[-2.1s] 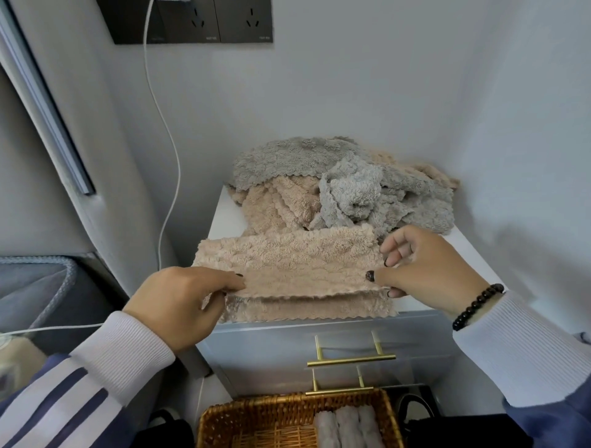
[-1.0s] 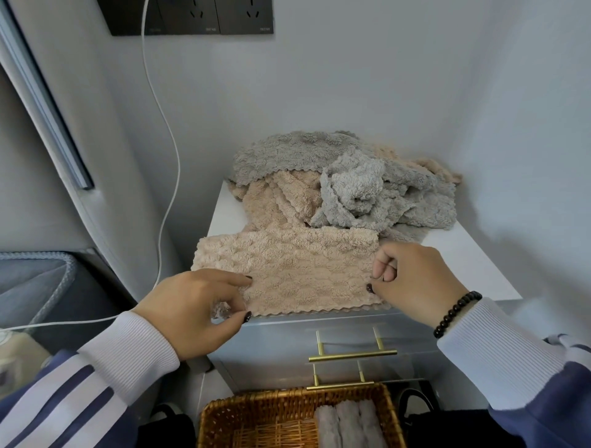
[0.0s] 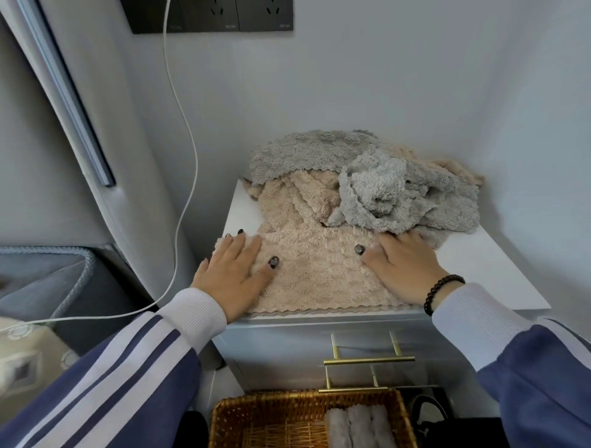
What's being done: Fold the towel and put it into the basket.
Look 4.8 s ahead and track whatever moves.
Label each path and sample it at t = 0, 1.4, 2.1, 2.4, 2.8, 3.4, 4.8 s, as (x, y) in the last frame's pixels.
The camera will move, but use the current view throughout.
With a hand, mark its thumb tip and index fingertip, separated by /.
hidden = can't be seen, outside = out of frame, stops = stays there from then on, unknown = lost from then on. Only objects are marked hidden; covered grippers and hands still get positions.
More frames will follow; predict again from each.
beige textured towel: (316, 271) (368, 261) (358, 284) (361, 290) (360, 297) (368, 314) (335, 260)
left hand: (276, 260)/(258, 232) (315, 231)/(324, 226) (323, 218)/(358, 226) (347, 236)/(350, 247) (330, 241)/(348, 260) (378, 297)/(366, 263) (298, 241)/(313, 241)
right hand: (364, 247)/(367, 248) (409, 205)/(413, 194) (366, 266)/(343, 223) (368, 241)/(369, 202) (367, 254)/(366, 240) (365, 234)/(375, 223) (387, 233)/(370, 232)

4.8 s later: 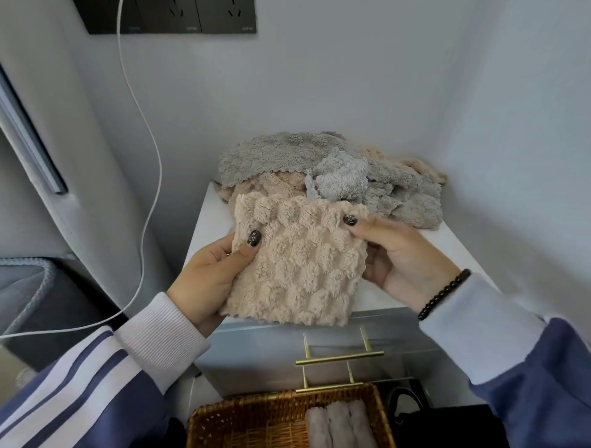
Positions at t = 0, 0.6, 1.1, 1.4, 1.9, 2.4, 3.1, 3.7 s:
beige textured towel: (297, 260) (312, 266) (320, 253) (315, 261) (302, 290) (281, 380) outside outside
left hand: (259, 243)/(276, 242) (279, 280)/(285, 253) (257, 270)/(278, 236) (257, 270)/(269, 253) (280, 312)/(258, 273) (260, 397)/(260, 328) outside/(262, 433) outside
right hand: (345, 233)/(332, 232) (343, 247)/(330, 243) (380, 268)/(342, 240) (367, 256)/(358, 244) (317, 300)/(336, 271) (285, 413)/(289, 389) outside outside

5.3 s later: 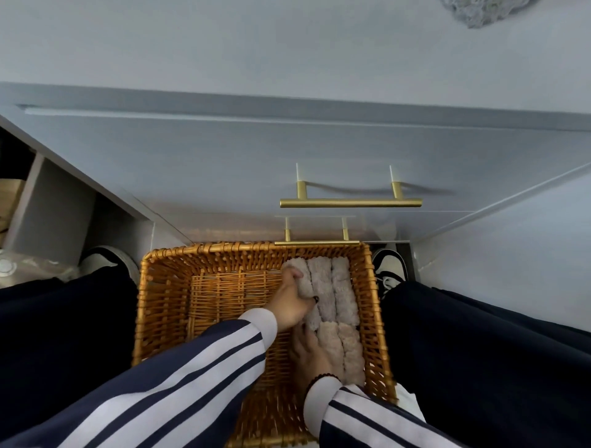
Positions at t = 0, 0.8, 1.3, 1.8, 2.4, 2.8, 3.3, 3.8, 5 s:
beige textured towel: (316, 351) (318, 347) (319, 345) (323, 412) (323, 412) (323, 412) hidden hidden hidden
gray textured towel: outside outside outside outside outside outside outside outside (321, 84)
left hand: (312, 298)/(302, 276) (319, 305)/(312, 268) (317, 284)/(305, 267) (293, 254)/(297, 263) (331, 243)/(324, 241) (302, 32)/(335, 21) outside outside outside

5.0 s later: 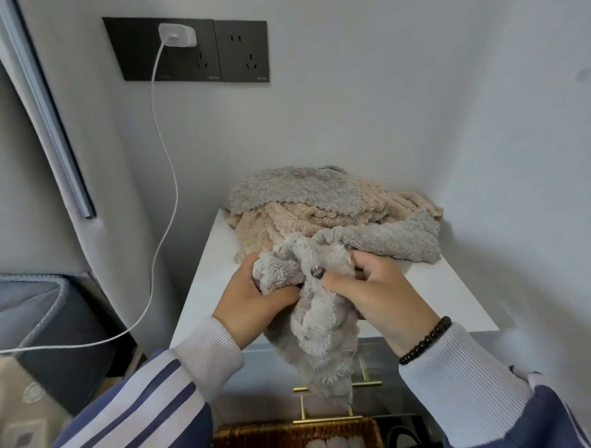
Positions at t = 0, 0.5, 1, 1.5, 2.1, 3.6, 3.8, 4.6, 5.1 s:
gray textured towel: (314, 305) (341, 331) (366, 343) (373, 325) (287, 326) (311, 312) (309, 309) (298, 325) (297, 325)
left hand: (308, 297)/(288, 260) (313, 296)/(328, 302) (340, 331)/(332, 326) (324, 370)/(317, 344) (230, 264)/(227, 269) (231, 303)/(222, 324) (215, 277)/(207, 304) (212, 290)/(195, 318) (213, 274)/(205, 299)
right hand: (308, 266)/(312, 267) (361, 230)/(369, 225) (403, 235)/(408, 220) (438, 229)/(430, 222) (370, 266)/(393, 275) (397, 317)/(424, 330) (401, 308)/(434, 326) (370, 298)/(398, 313) (368, 275)/(376, 295)

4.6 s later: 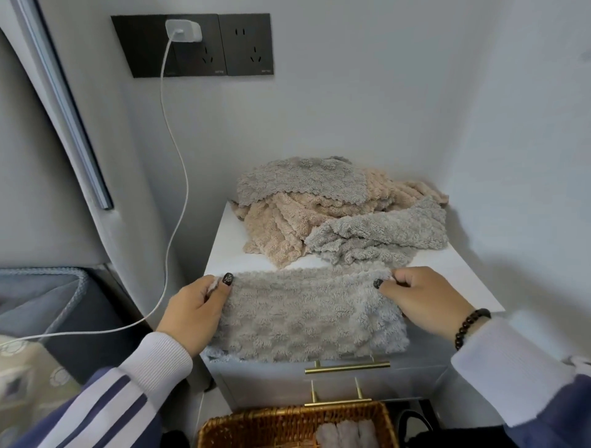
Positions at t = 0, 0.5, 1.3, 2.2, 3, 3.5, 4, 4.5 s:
gray textured towel: (307, 313) (305, 308) (310, 312) (302, 298) (321, 304) (331, 306) (360, 289) (361, 296)
left hand: (225, 277)/(210, 303) (225, 262)/(218, 286) (244, 285)/(234, 282) (219, 280)/(217, 268) (238, 259)/(237, 243) (291, 294)/(274, 260) (322, 318)/(323, 272) (270, 310)/(276, 303)
right hand: (378, 281)/(405, 295) (375, 260)/(384, 279) (358, 271)/(367, 261) (387, 260)/(386, 256) (395, 260)/(385, 254) (378, 275)/(392, 257) (412, 242)/(424, 233) (405, 271)/(430, 279)

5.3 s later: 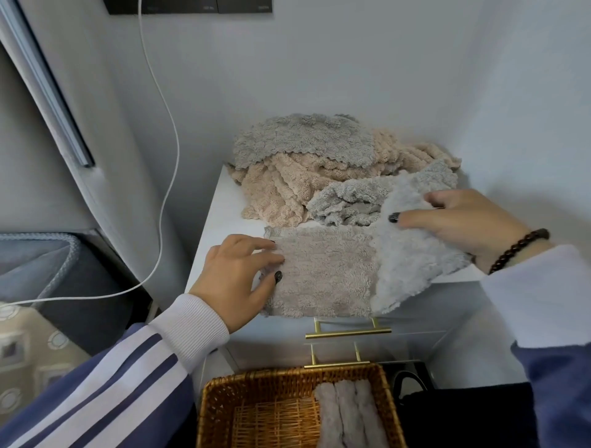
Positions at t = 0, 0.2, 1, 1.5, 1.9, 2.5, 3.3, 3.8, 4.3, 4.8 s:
gray textured towel: (369, 262) (337, 264) (307, 269) (303, 267) (303, 266) (285, 270) (283, 259) (288, 272) (289, 255) (285, 253)
left hand: (273, 272)/(280, 264) (273, 262)/(288, 250) (274, 250)/(273, 228) (269, 238)/(252, 223) (295, 274)/(276, 280) (235, 236)/(229, 208) (254, 300)/(273, 274) (251, 298)/(268, 282) (251, 268)/(248, 248) (245, 236)/(227, 261)
right hand: (389, 219)/(400, 208) (338, 227)/(346, 221) (327, 241)/(306, 225) (321, 257)/(319, 237) (322, 260)/(322, 240) (304, 302)/(305, 277) (318, 299)/(303, 258) (325, 317)/(300, 279) (314, 264)/(312, 252) (316, 225)/(329, 240)

